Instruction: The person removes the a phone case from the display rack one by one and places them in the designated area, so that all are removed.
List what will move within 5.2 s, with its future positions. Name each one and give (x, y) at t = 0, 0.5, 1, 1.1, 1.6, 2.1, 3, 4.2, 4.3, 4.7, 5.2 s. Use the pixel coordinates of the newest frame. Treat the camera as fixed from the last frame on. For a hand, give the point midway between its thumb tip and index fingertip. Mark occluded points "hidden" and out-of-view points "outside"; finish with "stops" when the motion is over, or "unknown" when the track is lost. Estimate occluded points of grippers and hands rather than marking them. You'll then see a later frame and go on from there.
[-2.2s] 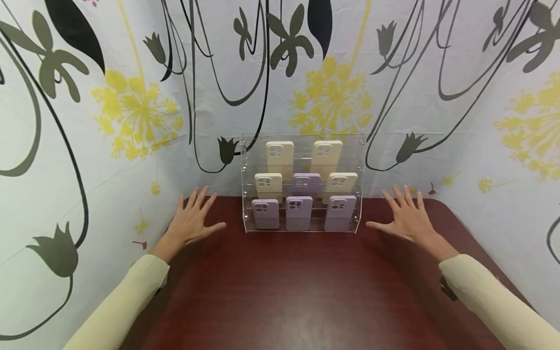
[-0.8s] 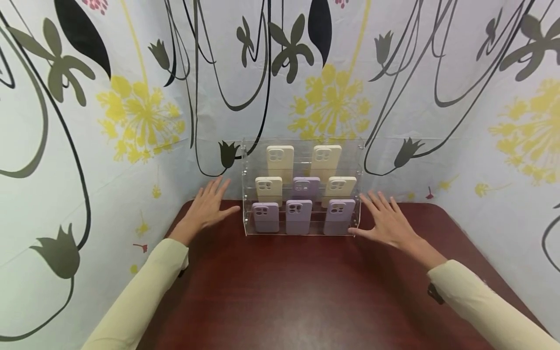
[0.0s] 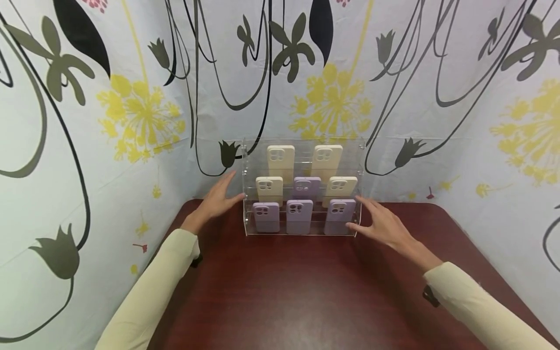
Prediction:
lavender phone case: (339, 216) (339, 216) (339, 215) (338, 216) (340, 213) (343, 203) (327, 210) (260, 249) (255, 251) (237, 255) (223, 262)
right hand: (357, 211) (357, 207) (354, 204) (353, 204) (357, 200) (360, 189) (346, 189) (278, 223) (272, 226) (254, 230) (242, 237)

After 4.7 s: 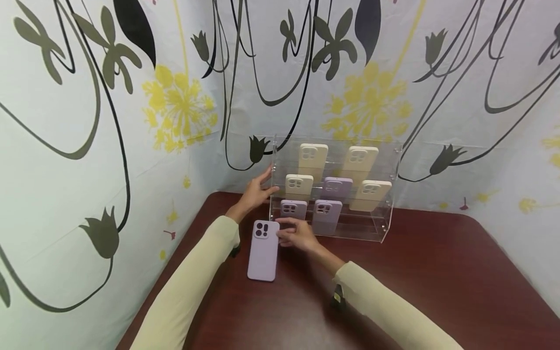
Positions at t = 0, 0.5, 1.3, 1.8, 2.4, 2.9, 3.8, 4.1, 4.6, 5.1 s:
lavender phone case: (263, 251) (249, 256) (243, 261) stops
right hand: (281, 227) (268, 233) (262, 239) (263, 240) (267, 240) (280, 239) (309, 239) (321, 238) (341, 231) (348, 217)

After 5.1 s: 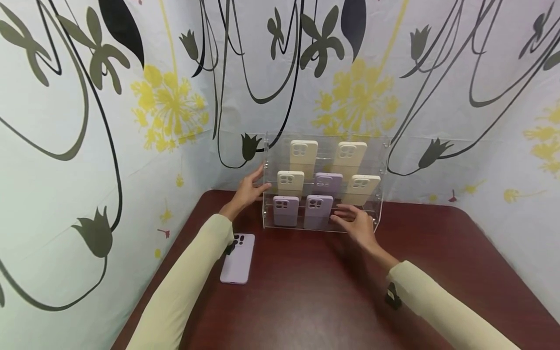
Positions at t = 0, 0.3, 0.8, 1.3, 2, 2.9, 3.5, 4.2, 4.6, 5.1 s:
lavender phone case: (318, 212) (318, 212) (317, 212) (317, 208) (312, 200) (290, 219) (277, 232) (268, 246) (263, 253) (261, 259)
right hand: (339, 212) (337, 205) (333, 200) (332, 197) (329, 187) (306, 200) (291, 212) (283, 223) (280, 229) (279, 235)

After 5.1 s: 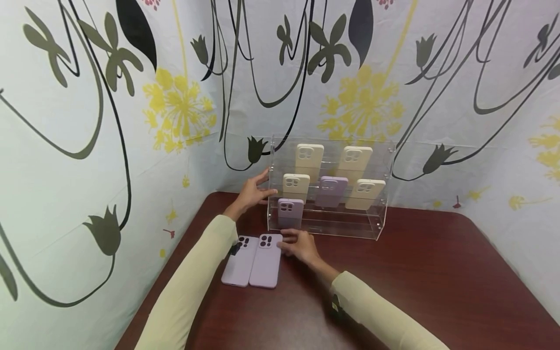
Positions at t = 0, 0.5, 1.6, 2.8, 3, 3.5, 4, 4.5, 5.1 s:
lavender phone case: (291, 214) (291, 214) (291, 214) (291, 214) (293, 213) (294, 212) (297, 208) (299, 203) (298, 224)
right hand: (284, 238) (284, 241) (292, 236) (308, 207) (306, 207) (306, 206) (309, 201) (313, 196) (312, 206)

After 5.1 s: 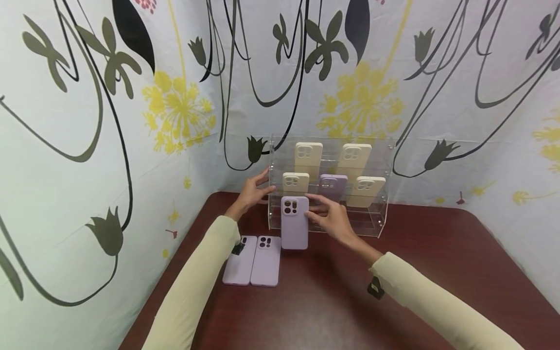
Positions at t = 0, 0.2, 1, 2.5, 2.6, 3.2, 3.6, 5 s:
lavender phone case: (295, 223) (295, 229) (295, 252) (293, 260) stops
right hand: (311, 205) (310, 211) (312, 231) (310, 241) (312, 238) (329, 225) (346, 219) (386, 186)

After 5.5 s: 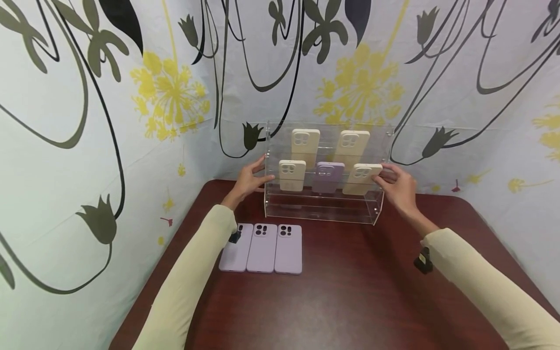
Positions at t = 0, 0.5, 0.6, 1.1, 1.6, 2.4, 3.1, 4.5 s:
cream phone case: (362, 179) (364, 174) (364, 173) (367, 168) (363, 170) (348, 198) (328, 223) (318, 246)
right hand: (381, 170) (383, 167) (384, 165) (388, 158) (386, 161) (368, 180) (344, 204) (331, 226)

